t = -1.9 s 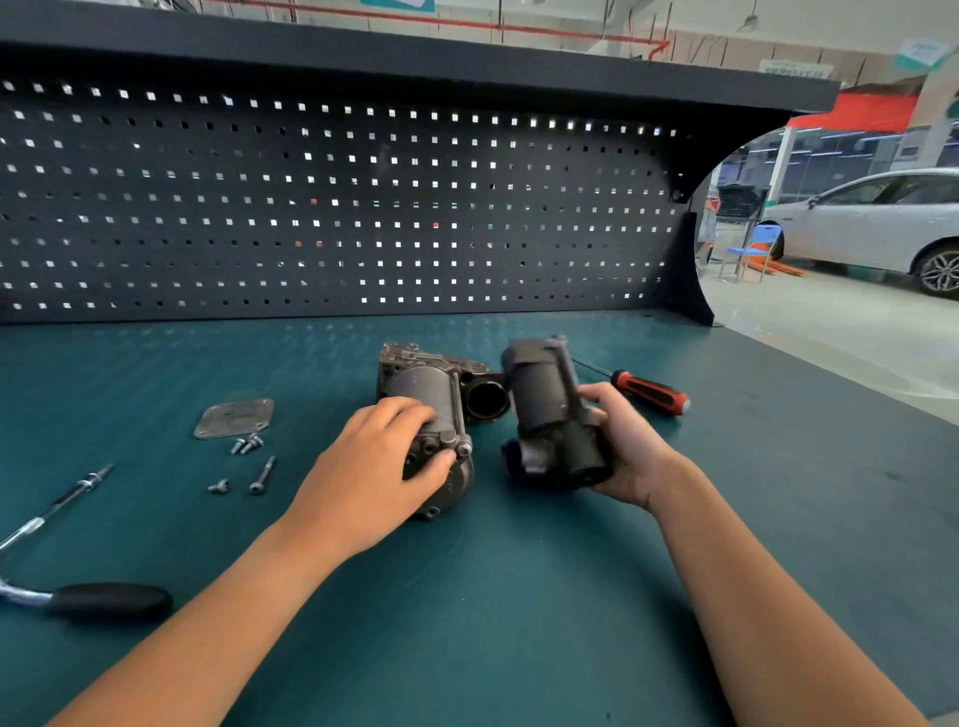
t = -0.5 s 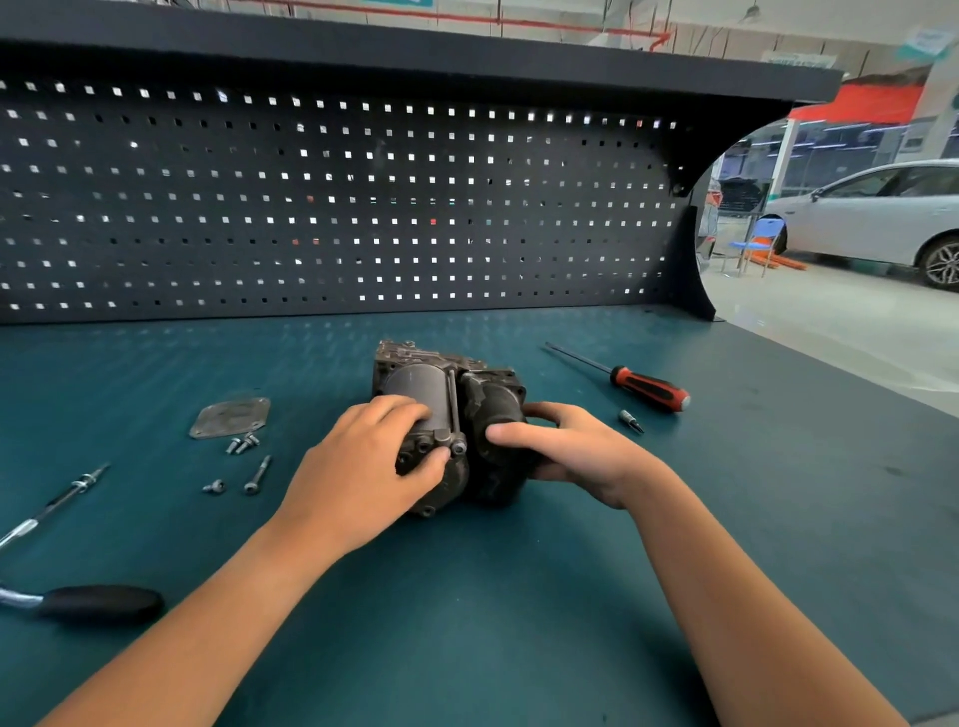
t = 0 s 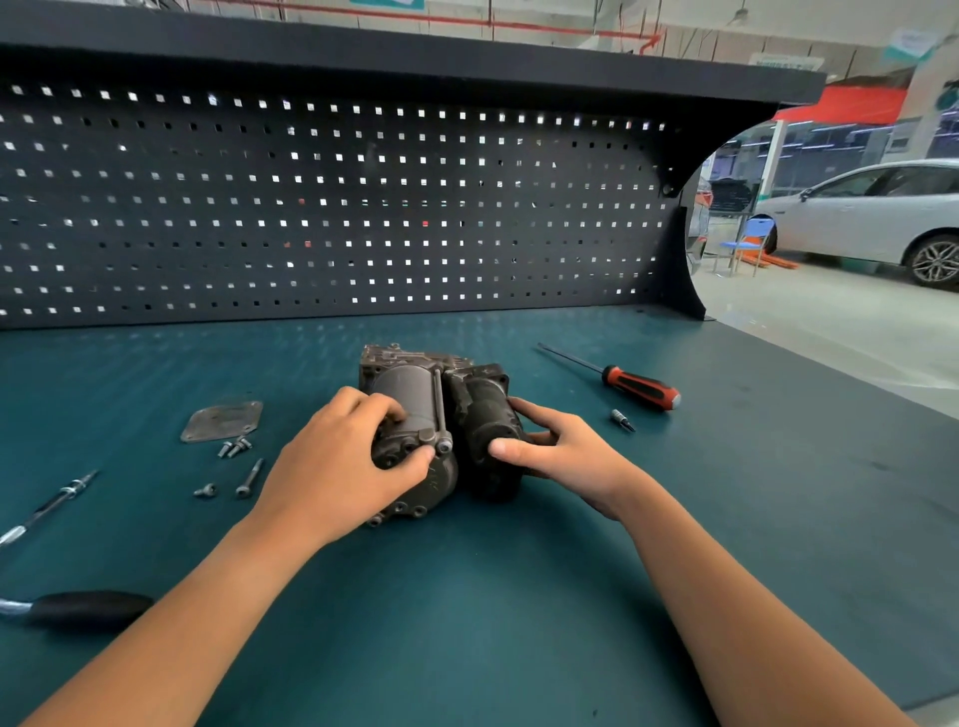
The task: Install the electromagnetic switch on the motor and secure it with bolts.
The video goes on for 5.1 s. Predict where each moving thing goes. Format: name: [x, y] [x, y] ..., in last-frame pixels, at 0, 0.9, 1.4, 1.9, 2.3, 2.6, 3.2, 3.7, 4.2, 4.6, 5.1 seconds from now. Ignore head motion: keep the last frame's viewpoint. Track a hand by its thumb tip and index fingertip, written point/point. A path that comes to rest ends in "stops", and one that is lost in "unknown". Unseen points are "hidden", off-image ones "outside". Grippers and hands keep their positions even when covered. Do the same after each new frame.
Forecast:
gray starter motor: [409, 415] [401, 385] [396, 386] [392, 391] [371, 406] [382, 407] [373, 462] [442, 471] [445, 470] stops
black electromagnetic switch: [490, 427] [476, 424] [470, 430] [464, 431] [436, 426] [447, 437] [418, 381] [438, 378] [442, 375] [446, 377] [456, 377]
left hand: [431, 446]/[409, 415] [451, 435]/[447, 419] [435, 431]/[442, 421] [420, 427]/[407, 414] [380, 396]/[357, 416] [402, 450]/[381, 394] [383, 415]/[364, 394] [410, 432]/[400, 375] [410, 424]/[410, 377] [421, 425]/[427, 412] [228, 476]/[244, 479]
right hand: [489, 457]/[496, 396] [467, 448]/[486, 396] [495, 399]/[481, 411] [475, 382]/[469, 373] [463, 374]/[468, 363] [467, 389]/[468, 382] [443, 325]/[458, 318] [445, 301]/[464, 283] [467, 306]/[471, 291] [472, 309]/[462, 309] [476, 306]/[465, 307]

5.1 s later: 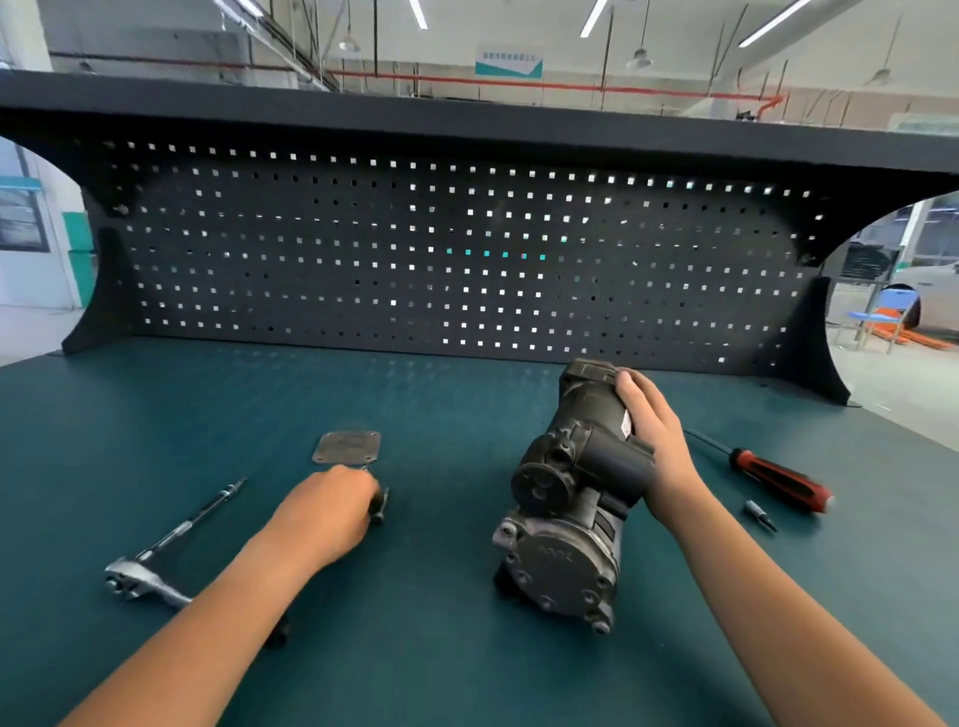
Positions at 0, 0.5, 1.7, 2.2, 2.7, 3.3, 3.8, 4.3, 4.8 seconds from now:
black electromagnetic switch: [584, 442] [577, 446] [572, 454] [569, 447] [565, 449] [577, 440] [566, 440] stops
long silver bolt: [381, 507] hidden [563, 389] stops
ratchet wrench with extension bar: [141, 579] [141, 579] [141, 579] [141, 579] [141, 579] [164, 581] [226, 469] [432, 497] [451, 509]
left hand: [353, 504]/[364, 509] [431, 477]/[443, 475] [543, 403]/[564, 396] [559, 381]/[550, 372] [368, 551]/[417, 532] [147, 572]/[188, 577] [284, 415]/[300, 406] [460, 472]/[497, 457] [480, 481]/[522, 463]

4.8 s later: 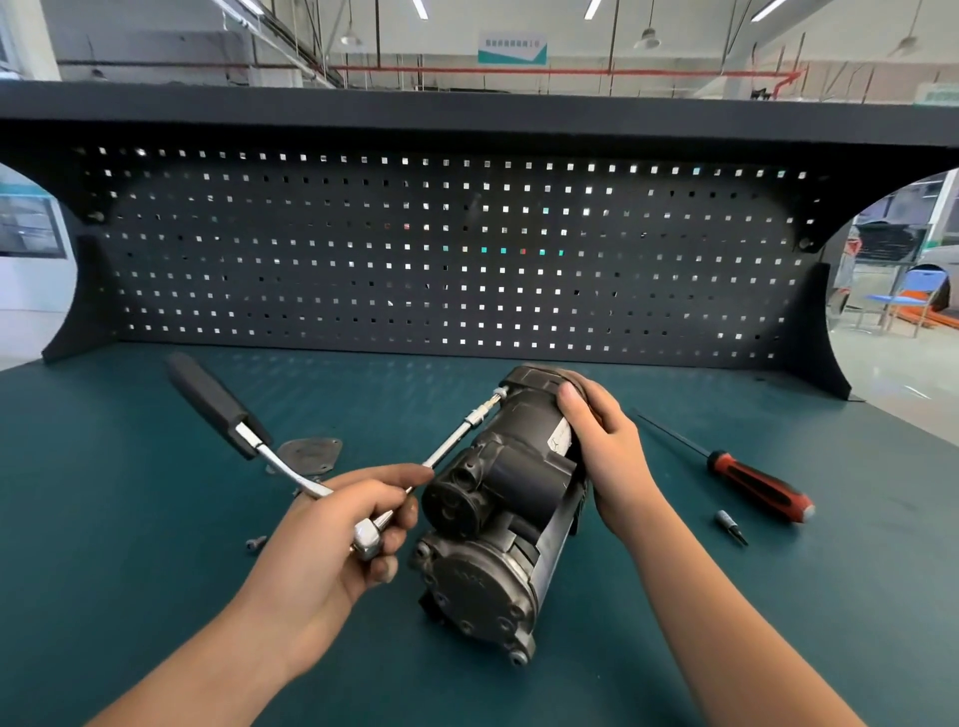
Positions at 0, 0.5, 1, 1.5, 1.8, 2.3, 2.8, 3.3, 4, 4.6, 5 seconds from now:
gray starter motor: [499, 559] [499, 561] [503, 563] [492, 548] [518, 538] [505, 538] [502, 540] [505, 542] [504, 543] [504, 543] [503, 551]
ratchet wrench with extension bar: [364, 534] [368, 525] [384, 517] [375, 561] [369, 533] [357, 508] [358, 478] [349, 489] [333, 487] [353, 491] [419, 512]
left hand: [401, 501]/[440, 484] [415, 470]/[431, 431] [451, 490]/[462, 448] [383, 484]/[454, 397] [403, 491]/[452, 417] [424, 478]/[452, 397] [405, 452]/[450, 377] [405, 457]/[441, 417] [394, 437]/[409, 441] [398, 397]/[431, 415] [400, 462]/[438, 447]
right hand: [552, 388]/[542, 375] [551, 387]/[541, 376] [550, 384]/[541, 376] [545, 382]/[546, 368] [554, 375]/[541, 347] [464, 384]/[445, 399] [466, 410]/[448, 413] [468, 407]/[451, 406] [472, 400]/[452, 409] [459, 399]/[454, 410] [453, 405]/[460, 421]

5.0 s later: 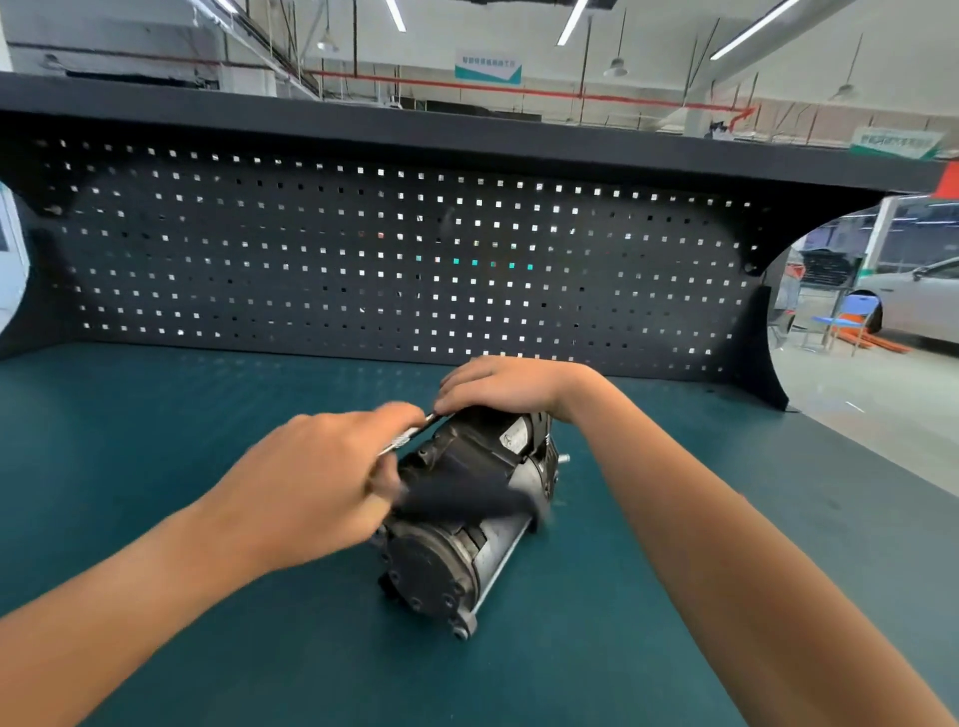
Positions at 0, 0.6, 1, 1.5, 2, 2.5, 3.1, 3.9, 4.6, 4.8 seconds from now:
gray starter motor: [468, 543] [469, 534] [468, 534] [477, 524] [468, 533] [468, 534] stops
ratchet wrench with extension bar: [393, 487] [343, 449] [350, 443] [410, 506] [329, 448] [344, 470] [335, 468] [350, 479] [355, 474] [406, 503]
left hand: [372, 457]/[409, 444] [378, 416]/[399, 411] [370, 356]/[399, 389] [386, 478]/[410, 446] [361, 422]/[390, 402] [339, 387]/[391, 406] [347, 422]/[379, 449] [380, 434]/[405, 441] [375, 417]/[406, 426] [422, 462]/[435, 388]
right hand: [423, 405]/[430, 421] [420, 396]/[430, 413] [432, 396]/[425, 405] [425, 390]/[415, 405] [427, 402]/[414, 403] [436, 395]/[423, 406] [425, 390]/[439, 418] [422, 395]/[442, 422] [429, 393]/[453, 420] [423, 384]/[456, 414]

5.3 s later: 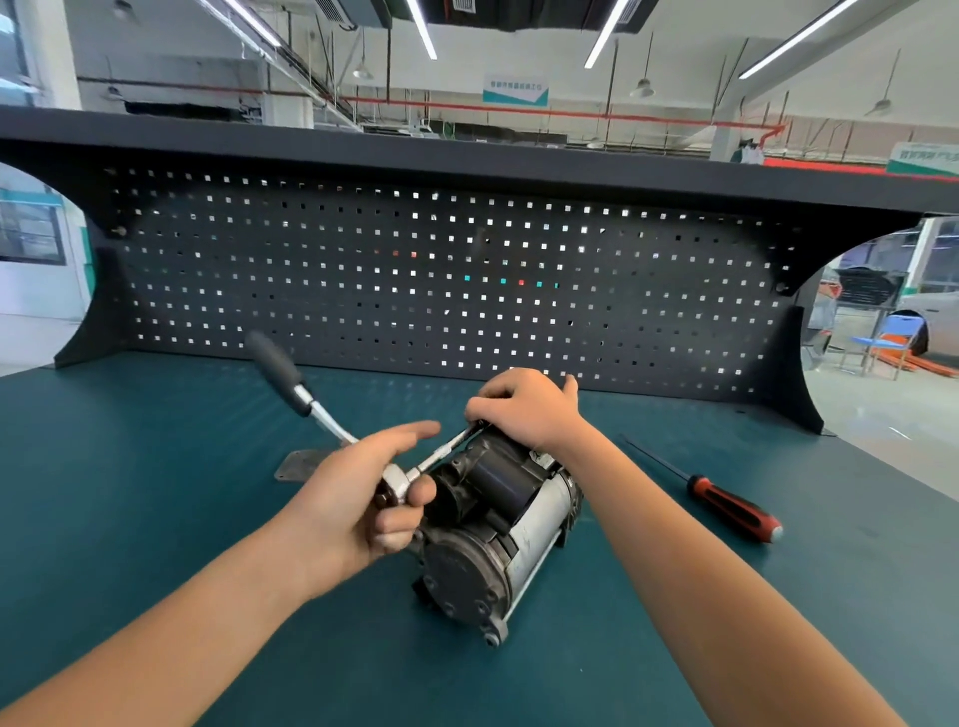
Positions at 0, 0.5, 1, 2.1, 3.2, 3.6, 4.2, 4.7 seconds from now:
gray starter motor: [499, 546] [498, 547] [493, 550] [488, 551] [490, 558] [494, 559] [492, 556] [492, 564]
black electromagnetic switch: [494, 472] [497, 465] [503, 461] [502, 459] [491, 468] [479, 468] [486, 477] [515, 465]
ratchet wrench with extension bar: [393, 483] [410, 473] [407, 476] [390, 473] [412, 483] [442, 508] [414, 503] [395, 481]
left hand: [421, 432]/[450, 420] [434, 479]/[457, 432] [452, 475]/[424, 481] [410, 415]/[445, 425] [460, 466]/[461, 470] [463, 478]/[467, 450] [434, 421]/[465, 440] [460, 473]/[471, 489]
right hand: [462, 407]/[480, 439] [516, 355]/[505, 349] [511, 545]/[591, 399] [488, 536]/[592, 392] [494, 378]/[495, 348] [481, 433]/[434, 432] [474, 412]/[476, 384] [495, 540]/[578, 397]

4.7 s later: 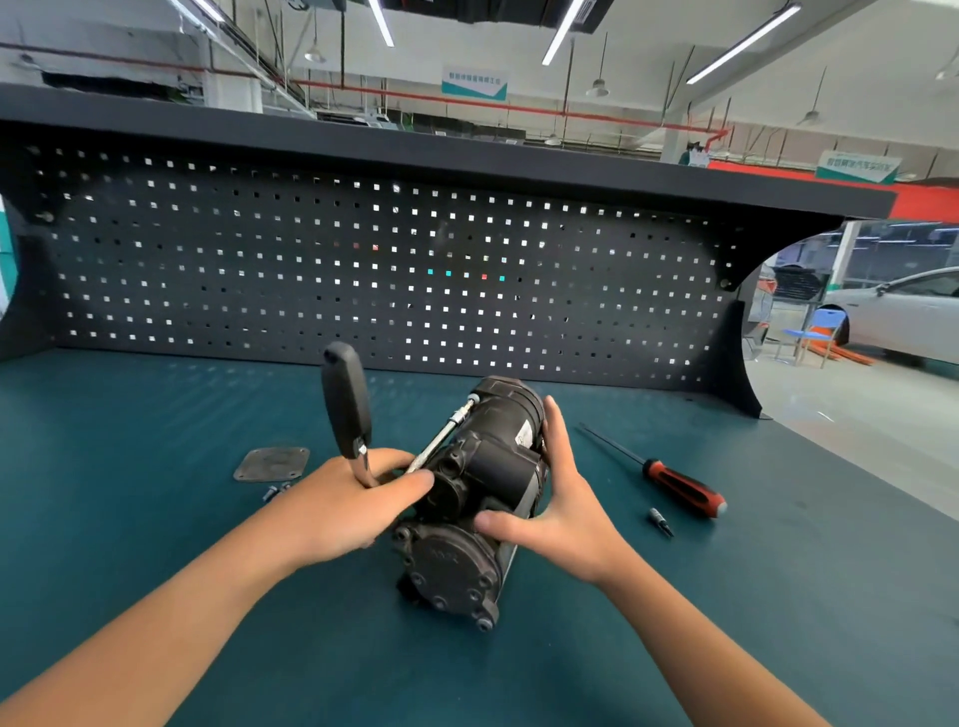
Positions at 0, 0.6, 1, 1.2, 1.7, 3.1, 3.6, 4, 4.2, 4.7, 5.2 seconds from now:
gray starter motor: [465, 549] [473, 545] [453, 533] [450, 536] [461, 528] stops
black electromagnetic switch: [484, 453] [489, 450] [469, 441] [468, 442] [461, 458] [452, 461] stops
ratchet wrench with extension bar: [366, 474] [368, 477] [330, 452] [350, 474] [365, 446] [363, 447] [352, 472] [363, 468] [358, 465] [355, 465] [369, 449]
left hand: [431, 463]/[441, 478] [431, 466]/[440, 484] [399, 454]/[408, 460] [407, 419]/[412, 439] [423, 433]/[439, 443] [403, 428]/[423, 424] [377, 425]/[399, 411] [383, 400]/[397, 390] [380, 412]/[401, 406] [364, 394]/[376, 393] [395, 433]/[425, 421]
right hand: [467, 526]/[543, 386] [523, 509]/[545, 383] [465, 500]/[534, 385] [463, 503]/[536, 377] [414, 400]/[417, 424] [425, 398]/[438, 441] [431, 391]/[434, 418] [428, 394]/[454, 422] [430, 393]/[461, 417] [432, 388]/[449, 423] [437, 384]/[438, 415]

